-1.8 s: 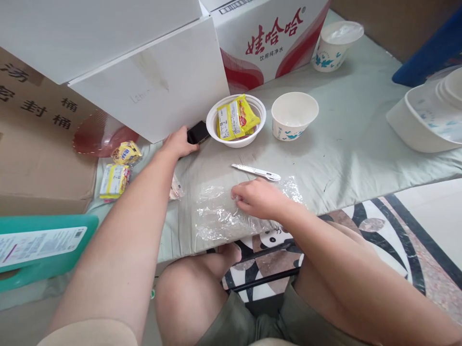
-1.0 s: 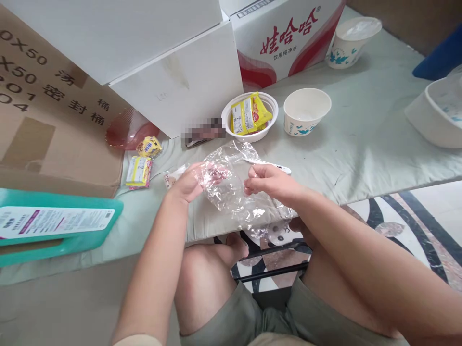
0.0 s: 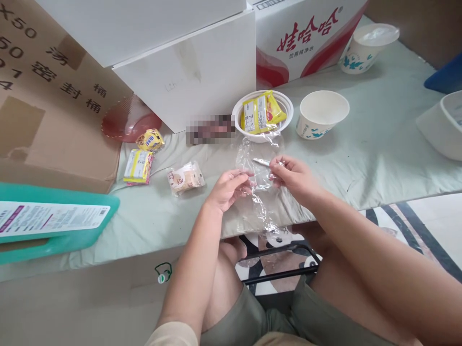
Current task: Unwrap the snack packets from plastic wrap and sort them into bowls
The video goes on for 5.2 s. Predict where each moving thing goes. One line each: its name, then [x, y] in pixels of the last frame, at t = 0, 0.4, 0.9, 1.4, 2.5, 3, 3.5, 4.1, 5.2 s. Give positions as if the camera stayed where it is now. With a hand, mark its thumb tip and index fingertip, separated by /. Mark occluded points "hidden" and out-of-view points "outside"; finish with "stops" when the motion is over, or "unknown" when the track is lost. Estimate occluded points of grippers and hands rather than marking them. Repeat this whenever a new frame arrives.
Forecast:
left hand: [251, 174]/[251, 174] [252, 174]/[247, 177] [244, 170]/[243, 168] [245, 178]/[246, 176] [243, 172]/[233, 159] [253, 179]/[241, 161] [251, 178]/[247, 174] [234, 170]/[231, 171] [259, 177]/[262, 174]
right hand: [265, 163]/[271, 168] [265, 173]/[270, 175] [265, 179]/[264, 174] [278, 168]/[278, 172] [273, 170]/[282, 141] [266, 172]/[273, 173] [264, 176]/[271, 175] [274, 167]/[270, 163] [259, 180]/[263, 168]

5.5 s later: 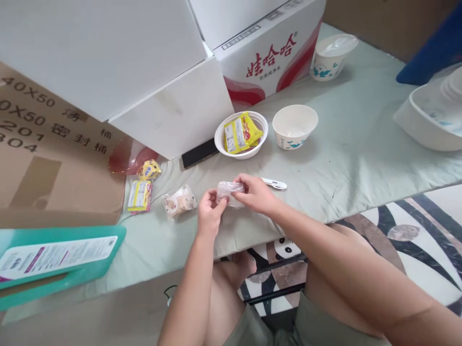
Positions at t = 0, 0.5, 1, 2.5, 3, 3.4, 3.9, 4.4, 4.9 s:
clear plastic wrap sheet: [230, 190] [290, 103] hidden hidden hidden hidden hidden hidden hidden
clear plastic wrap sheet: [180, 202] [180, 202] hidden [213, 182] [219, 183] [218, 182] [219, 183] [223, 185] [225, 189]
pale orange snack packet: [180, 203] [180, 203] hidden [214, 185] [219, 184] [218, 184] [219, 185] [223, 187] [225, 191]
white utility knife: [271, 183] [271, 183] [271, 183] [262, 181] [244, 191] [246, 196] [248, 194] [253, 190] [249, 187]
left hand: [228, 196]/[219, 192] [278, 119]/[289, 109] [303, 101]/[312, 93] [201, 186]/[213, 182] [222, 190]/[216, 180] [224, 190]/[213, 185] [222, 187]/[215, 182] [224, 188]/[216, 182] [219, 186]/[218, 181]
right hand: [234, 194]/[234, 190] [240, 184]/[239, 188] [246, 178]/[247, 181] [258, 182]/[258, 182] [233, 182]/[238, 185] [233, 185]/[239, 186] [236, 183]/[238, 185] [240, 176]/[244, 177] [242, 199]/[228, 181]

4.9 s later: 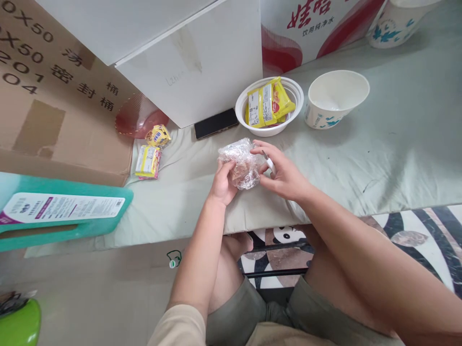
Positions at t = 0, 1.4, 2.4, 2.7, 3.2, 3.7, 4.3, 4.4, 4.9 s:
clear plastic wrap sheet: [242, 163] [235, 159] [237, 160] [243, 160] [223, 157] [233, 171] [237, 166] [237, 167] [248, 187]
pale orange snack packet: [242, 166] [235, 161] [237, 161] [242, 161] [222, 159] [232, 172] [236, 168] [236, 169] [249, 194]
white utility knife: [270, 165] [274, 174] [255, 174] [258, 176] [252, 179] [280, 164] [298, 160] stops
left hand: [235, 160]/[233, 155] [234, 156]/[223, 157] [241, 161]/[236, 158] [244, 164]/[239, 157] [217, 155]/[220, 156] [229, 168]/[222, 160] [231, 174]/[232, 171] [228, 173]/[229, 174] [235, 183]/[232, 172]
right hand: [260, 177]/[248, 155] [265, 151]/[259, 165] [246, 159]/[248, 178] [245, 163]/[252, 182] [243, 175]/[252, 194] [276, 165]/[273, 161] [248, 176]/[248, 174] [254, 175]/[251, 176] [261, 174]/[259, 180]

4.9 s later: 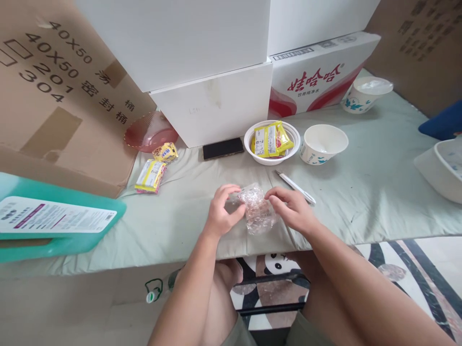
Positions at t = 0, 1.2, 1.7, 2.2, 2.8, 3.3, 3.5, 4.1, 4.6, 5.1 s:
clear plastic wrap sheet: [256, 209] [240, 195] [231, 198] [244, 192] [233, 194] [236, 192] [233, 190] [239, 196] [242, 198] [247, 197]
pale orange snack packet: [258, 215] [244, 196] [236, 199] [240, 197] [239, 197] [239, 197] [239, 196] [239, 197] [269, 168] [286, 137]
left hand: [244, 204]/[242, 194] [222, 187]/[211, 177] [209, 191]/[196, 180] [217, 189]/[217, 195] [199, 181]/[198, 188] [222, 193]/[217, 200] [225, 193]/[221, 200] [218, 183]/[215, 191] stops
right hand: [270, 198]/[266, 203] [267, 196]/[265, 197] [257, 196]/[256, 197] [252, 202]/[244, 199] [263, 203]/[258, 210] [254, 207]/[243, 209] [235, 200]/[233, 186] [240, 209]/[244, 192] [269, 175]/[274, 161] [280, 151]/[285, 132]

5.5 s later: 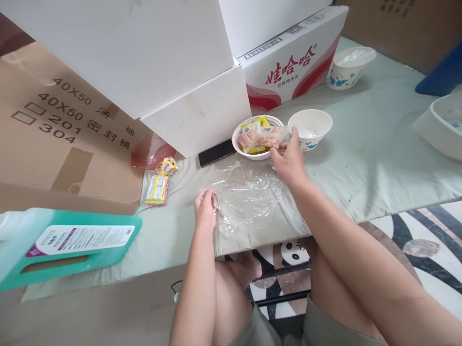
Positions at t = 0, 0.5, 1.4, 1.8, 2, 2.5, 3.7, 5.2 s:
clear plastic wrap sheet: [244, 197] [244, 198] [244, 213] [249, 216] [249, 217] [250, 212] [251, 203] [272, 212]
left hand: [213, 188]/[213, 195] [215, 189]/[214, 195] [204, 191]/[199, 194] [215, 194]/[210, 197] [213, 193]/[206, 198] [206, 191]/[196, 195] [222, 195]/[207, 180] [231, 209]/[226, 200]
right hand: [274, 149]/[283, 128] [270, 156]/[270, 141] [261, 178]/[261, 164] [261, 172]/[259, 173] [259, 175]/[259, 161] [270, 163]/[267, 164] [266, 163]/[268, 165] [302, 179]/[296, 175]

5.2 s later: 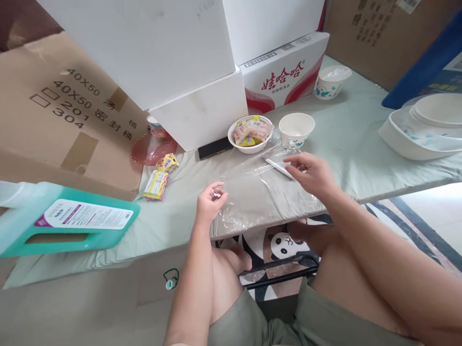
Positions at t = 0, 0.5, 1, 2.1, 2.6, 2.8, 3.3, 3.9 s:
clear plastic wrap sheet: [261, 194] [264, 195] [261, 196] [251, 196] [253, 220] [247, 218] [262, 183] [246, 182]
left hand: [226, 192]/[222, 185] [225, 188]/[225, 191] [218, 187]/[217, 191] [218, 188]/[218, 187] [230, 201]/[227, 191] [228, 193]/[224, 181] [231, 181]/[236, 178] [247, 186]/[243, 181]
right hand: [287, 166]/[282, 163] [292, 164]/[292, 168] [290, 157]/[295, 173] [289, 189]/[277, 172] [254, 198]/[247, 185] [257, 208]/[256, 205] [262, 175]/[265, 176] [261, 185]/[261, 181]

